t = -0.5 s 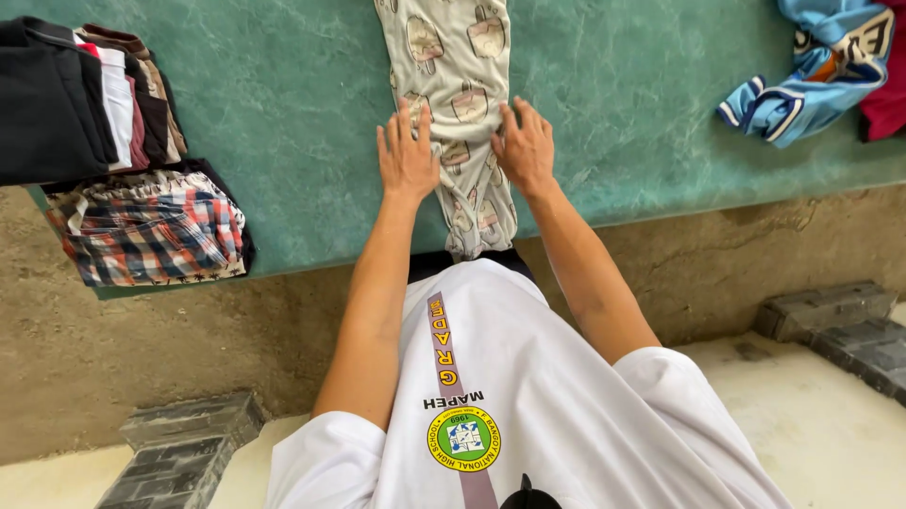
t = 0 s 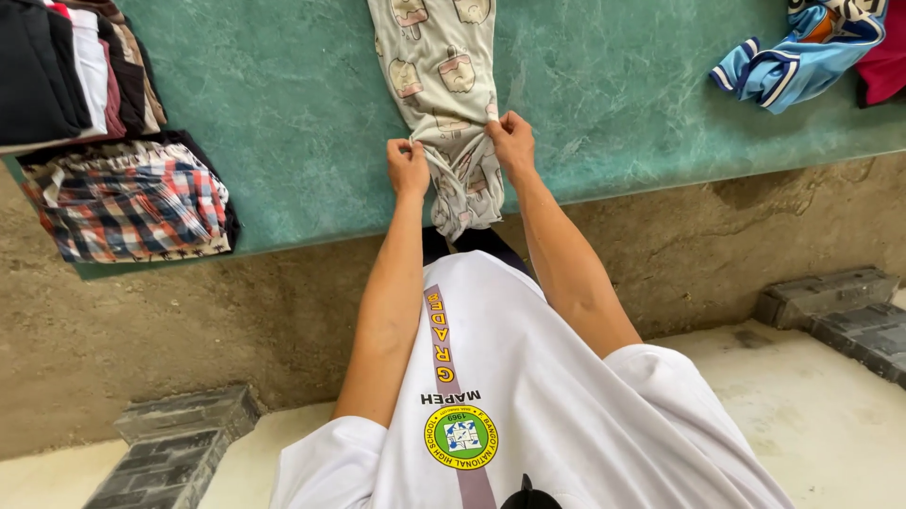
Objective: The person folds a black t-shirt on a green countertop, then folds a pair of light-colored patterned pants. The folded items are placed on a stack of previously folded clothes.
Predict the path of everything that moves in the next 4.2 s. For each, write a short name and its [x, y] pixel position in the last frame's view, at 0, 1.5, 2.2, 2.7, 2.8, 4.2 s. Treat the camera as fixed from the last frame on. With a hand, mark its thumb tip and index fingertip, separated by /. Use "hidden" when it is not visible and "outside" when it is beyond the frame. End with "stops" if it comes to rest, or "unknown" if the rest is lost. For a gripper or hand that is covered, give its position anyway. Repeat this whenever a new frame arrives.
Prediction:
light patterned pants: [444, 85] [450, 125] [443, 130] [442, 134] [440, 138] [444, 71]
left hand: [422, 143]/[413, 146] [404, 168]/[406, 171] [425, 177]/[427, 165] [438, 186]/[432, 182] [445, 194]/[427, 187] [424, 151]/[415, 112]
right hand: [482, 129]/[490, 134] [494, 147]/[504, 130] [487, 157]/[496, 148] [484, 177]/[503, 171] [473, 196]/[495, 179] [468, 123]/[470, 75]

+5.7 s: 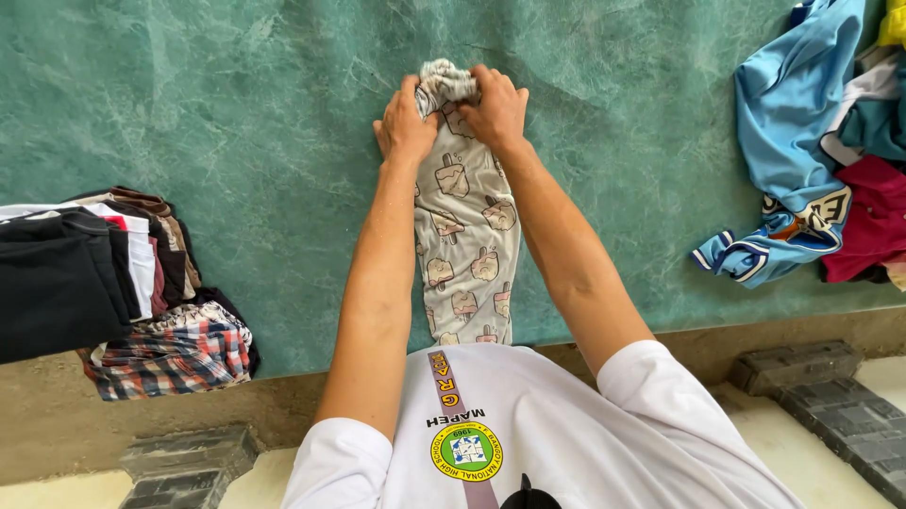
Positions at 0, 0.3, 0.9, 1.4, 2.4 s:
light patterned pants: [464, 212] [468, 234] [481, 224] [479, 258] [465, 259]
left hand: [436, 122]/[416, 77] [455, 153]/[442, 132] [433, 89]/[425, 52] [456, 150]/[440, 125] [453, 333]/[443, 327]
right hand: [462, 111]/[475, 72] [463, 146]/[477, 119] [525, 70]/[539, 28] [533, 150]/[555, 142] [502, 322]/[506, 310]

